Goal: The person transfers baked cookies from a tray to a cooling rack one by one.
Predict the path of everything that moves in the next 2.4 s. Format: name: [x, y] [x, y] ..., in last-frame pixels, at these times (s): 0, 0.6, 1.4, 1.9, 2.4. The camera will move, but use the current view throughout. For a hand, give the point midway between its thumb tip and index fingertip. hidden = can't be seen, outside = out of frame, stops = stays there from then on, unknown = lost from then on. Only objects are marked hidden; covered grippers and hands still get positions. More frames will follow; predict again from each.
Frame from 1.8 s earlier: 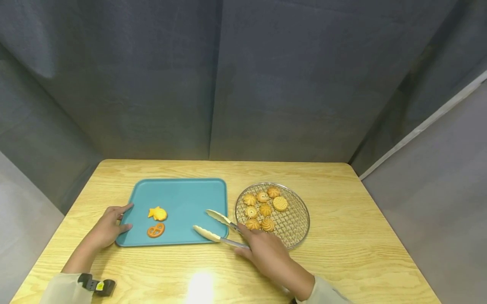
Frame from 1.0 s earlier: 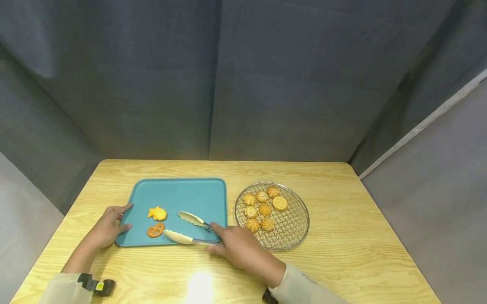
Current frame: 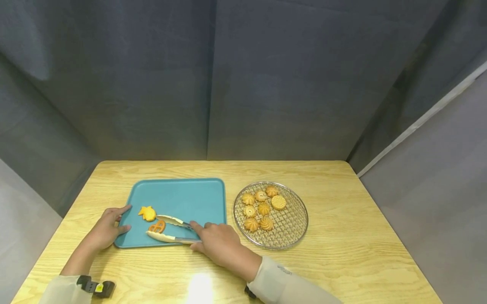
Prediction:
metal tongs with cream tips: [178, 232] [184, 230] [201, 225] [220, 220] [243, 222]
brown pretzel-shaped cookie: [157, 226] [166, 223] [184, 215] [204, 208] [228, 208]
right hand: [199, 232] [202, 230] [217, 225] [235, 222] [258, 225]

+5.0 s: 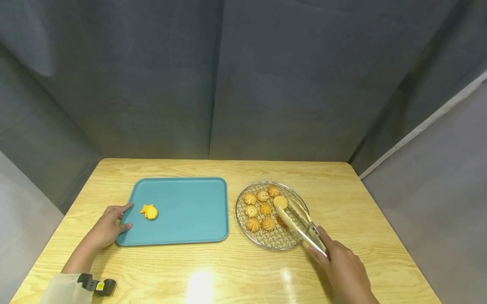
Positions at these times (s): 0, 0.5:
metal tongs with cream tips: [306, 230] [290, 228]
right hand: [318, 234] [304, 231]

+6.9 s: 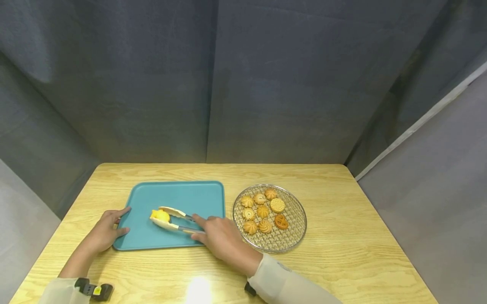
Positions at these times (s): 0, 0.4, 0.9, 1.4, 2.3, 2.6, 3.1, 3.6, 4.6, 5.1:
metal tongs with cream tips: [183, 223] [189, 224] [198, 225] [206, 225] [224, 228] [230, 228] [244, 229] [258, 231] [283, 231] [297, 227]
yellow fish-shaped cookie: [161, 216] [166, 217] [175, 216] [183, 215] [200, 215] [207, 214] [220, 215] [235, 216] [261, 211] [276, 207]
right hand: [201, 222] [206, 224] [214, 225] [222, 226] [239, 229] [245, 230] [258, 232] [273, 234] [296, 234] [309, 232]

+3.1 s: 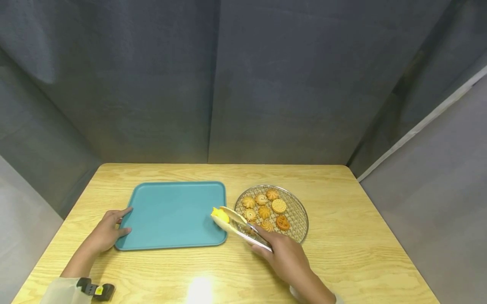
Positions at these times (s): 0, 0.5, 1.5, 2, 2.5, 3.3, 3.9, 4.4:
metal tongs with cream tips: [245, 230] [259, 231] [285, 231] [299, 228] [310, 226] [314, 226] stops
yellow fish-shaped cookie: [221, 215] [237, 216] [262, 212] [278, 207] [291, 205] [297, 207] stops
right hand: [260, 233] [274, 235] [297, 235] [311, 233] [321, 232] [327, 233] stops

